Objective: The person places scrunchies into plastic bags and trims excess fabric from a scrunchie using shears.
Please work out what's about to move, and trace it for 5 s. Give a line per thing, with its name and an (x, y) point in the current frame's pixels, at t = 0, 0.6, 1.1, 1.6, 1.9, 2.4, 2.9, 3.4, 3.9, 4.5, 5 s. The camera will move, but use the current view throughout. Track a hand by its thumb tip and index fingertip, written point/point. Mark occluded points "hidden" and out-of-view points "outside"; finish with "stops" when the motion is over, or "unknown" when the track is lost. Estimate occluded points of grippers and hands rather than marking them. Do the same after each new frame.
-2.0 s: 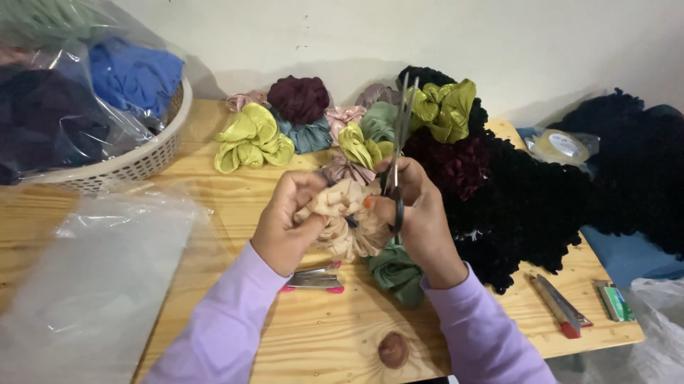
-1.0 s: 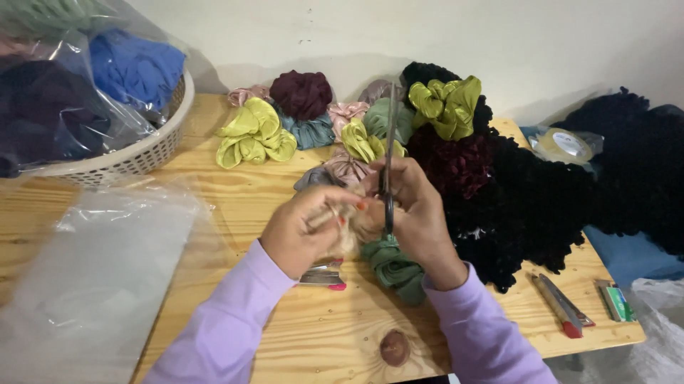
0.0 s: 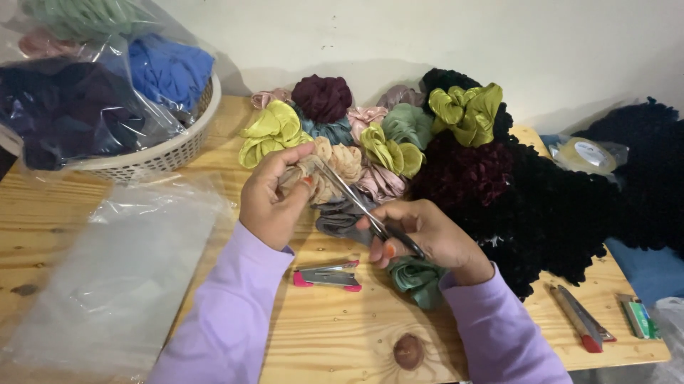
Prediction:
beige scrunchie: (326, 171) (356, 193) (367, 225) (365, 226) (367, 232) (371, 241) (364, 220) (362, 226) (362, 229) (360, 225) (364, 221)
black-handled scissors: (366, 211) (408, 189) (409, 173) (412, 163) (408, 166) (409, 162) (405, 178) (414, 161) (405, 168) (399, 177) (417, 158)
left hand: (308, 182)/(311, 147) (331, 205)/(336, 172) (343, 199)/(342, 200) (352, 224)/(350, 203) (354, 218)/(351, 209) (349, 221)/(364, 200) (365, 220)/(354, 194) (343, 208)/(347, 188) (350, 214)/(336, 213) (364, 217)/(349, 209) (333, 207)/(341, 174)
right hand: (379, 252)/(363, 230) (376, 210)/(400, 157) (378, 203)/(397, 169) (380, 198)/(396, 165) (375, 205)/(392, 167) (372, 199)/(393, 165) (375, 203)/(393, 168) (381, 190)/(397, 164) (374, 198)/(390, 163) (372, 204)/(389, 168) (378, 194)/(403, 164)

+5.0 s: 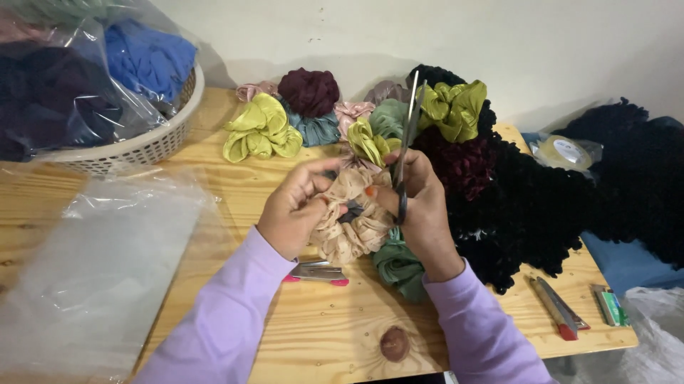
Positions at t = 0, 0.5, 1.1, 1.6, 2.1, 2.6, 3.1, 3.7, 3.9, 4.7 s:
beige scrunchie: (352, 215) (314, 184) (310, 176) (350, 203) (352, 204) (350, 214) (349, 208) (349, 214) (349, 219) (302, 161)
black-handled scissors: (404, 153) (388, 188) (356, 199) (385, 183) (385, 186) (398, 165) (376, 181) (406, 163) (405, 164) (348, 212)
left hand: (320, 201)/(329, 169) (310, 180)/(298, 169) (287, 178)/(288, 167) (339, 212)/(345, 202) (339, 215)/(346, 206) (333, 218)/(335, 211) (346, 213)/(317, 216) (333, 222)/(350, 185) (330, 222)/(359, 199) (305, 172)/(294, 146)
right hand: (366, 189)/(390, 158) (357, 217)/(370, 173) (355, 246)/(345, 209) (362, 204)/(380, 167) (362, 206)/(376, 172) (369, 199)/(379, 169) (358, 212)/(373, 176) (372, 200)/(386, 169) (370, 201)/(384, 170) (356, 262)/(338, 227)

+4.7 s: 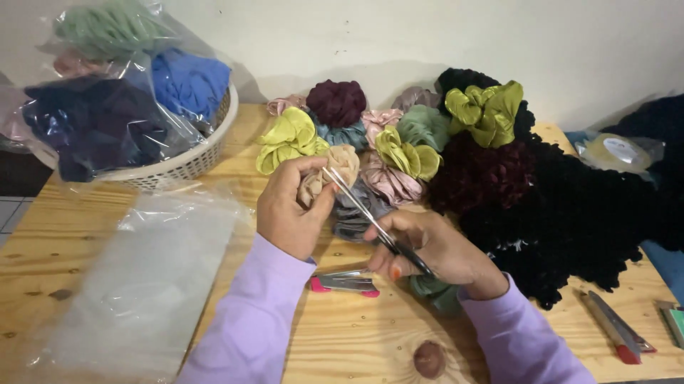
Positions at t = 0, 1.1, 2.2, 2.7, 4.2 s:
beige scrunchie: (329, 174) (332, 170) (382, 223) stops
black-handled scissors: (376, 224) (382, 227) (415, 197) (442, 169) (434, 175)
left hand: (333, 184)/(322, 159) (326, 186)/(320, 166) (372, 233)/(359, 225) (359, 225)/(371, 187) (375, 225)/(362, 201)
right hand: (385, 275)/(367, 238) (396, 278)/(379, 244) (387, 222)/(407, 189) (409, 207)/(426, 180) (397, 216)/(416, 176)

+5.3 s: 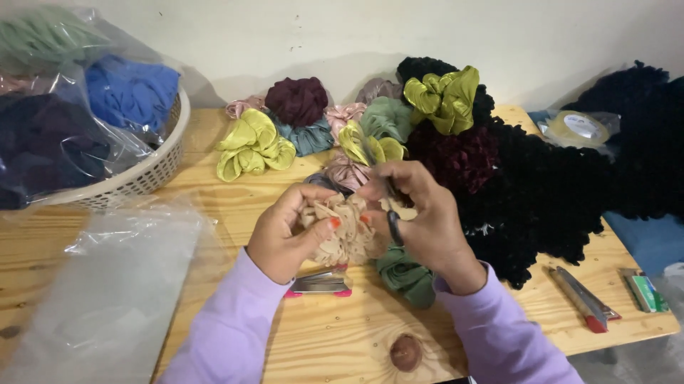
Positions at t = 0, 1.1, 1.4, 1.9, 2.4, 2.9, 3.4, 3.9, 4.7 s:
beige scrunchie: (344, 227) (342, 233) (351, 234) (341, 235) (334, 234) (347, 241) (344, 234) (343, 231) (290, 181)
black-handled scissors: (386, 187) (386, 193) (392, 168) (381, 184) (386, 171) (384, 193) (384, 191) (400, 172) (378, 180)
left hand: (329, 224)/(326, 199) (330, 213)/(328, 212) (345, 215)/(333, 214) (313, 201)/(307, 205) (297, 190)/(297, 201) (331, 219)/(328, 211) (350, 233)/(327, 191) (319, 214)/(321, 210) (264, 174)/(254, 166)
right hand: (356, 216)/(372, 168) (352, 223)/(367, 163) (369, 210)/(376, 170) (363, 215)/(366, 174) (355, 219)/(368, 167) (357, 213)/(367, 172) (358, 218)/(365, 170) (364, 211)/(380, 162) (388, 210)/(377, 163)

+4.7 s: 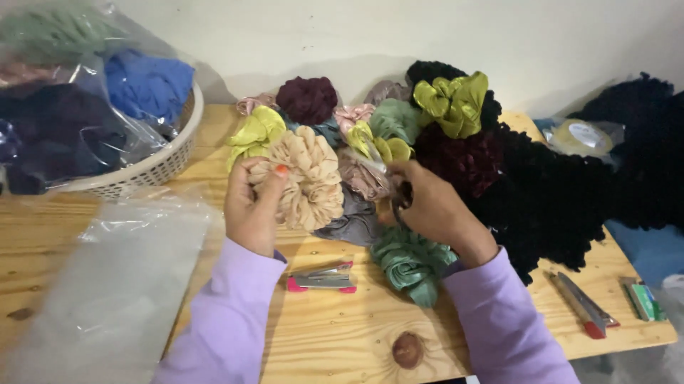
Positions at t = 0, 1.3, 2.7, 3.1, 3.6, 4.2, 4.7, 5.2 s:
beige scrunchie: (302, 179) (312, 187) (347, 197) (338, 203) (339, 203) (343, 215) (375, 201) (385, 206)
clear plastic bag: (123, 283) (123, 283) (123, 283) (130, 293) (126, 302) (157, 305) (310, 308) (352, 281)
left hand: (278, 171)/(267, 163) (314, 182)/(292, 171) (147, 309)/(107, 261) (105, 344)/(98, 318) (55, 326)/(61, 312) (57, 338)/(81, 309) (334, 243)/(340, 211) (308, 177)/(331, 190)
right hand: (397, 211)/(387, 165) (368, 212)/(373, 186) (352, 202)/(354, 174) (345, 209)/(351, 184) (346, 209)/(350, 180) (350, 211)/(342, 206) (405, 192)/(371, 178) (359, 235)/(361, 226)

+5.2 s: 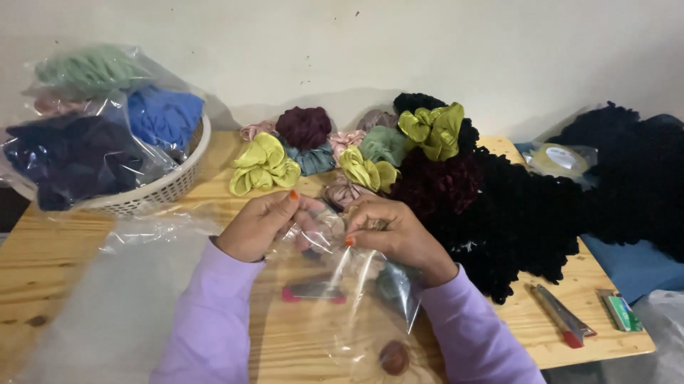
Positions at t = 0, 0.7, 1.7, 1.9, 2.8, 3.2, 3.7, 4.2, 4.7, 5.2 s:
beige scrunchie: (369, 219) (363, 250) (355, 228) (355, 215) (375, 184) (359, 204) (345, 213) (341, 219) (327, 193) (342, 182)
clear plastic bag: (340, 288) (308, 241) (341, 244) (325, 243) (331, 235) (333, 239) (334, 229) (307, 203) (299, 184) (327, 158)
left hand: (300, 192)/(321, 205) (251, 173)/(257, 174) (346, 232)/(335, 225) (325, 217)/(320, 212) (319, 213)/(326, 203) (317, 227)/(319, 203) (307, 224)/(329, 182) (319, 231)/(341, 188) (368, 249)/(379, 220) (329, 209)/(309, 179)
right hand: (346, 244)/(348, 236) (356, 239)/(357, 238) (339, 234)/(346, 221) (356, 216)/(361, 204) (366, 201)/(381, 175) (352, 226)/(386, 190) (353, 224)/(354, 193) (329, 246)/(326, 187) (344, 230)/(343, 183) (361, 192)/(354, 173)

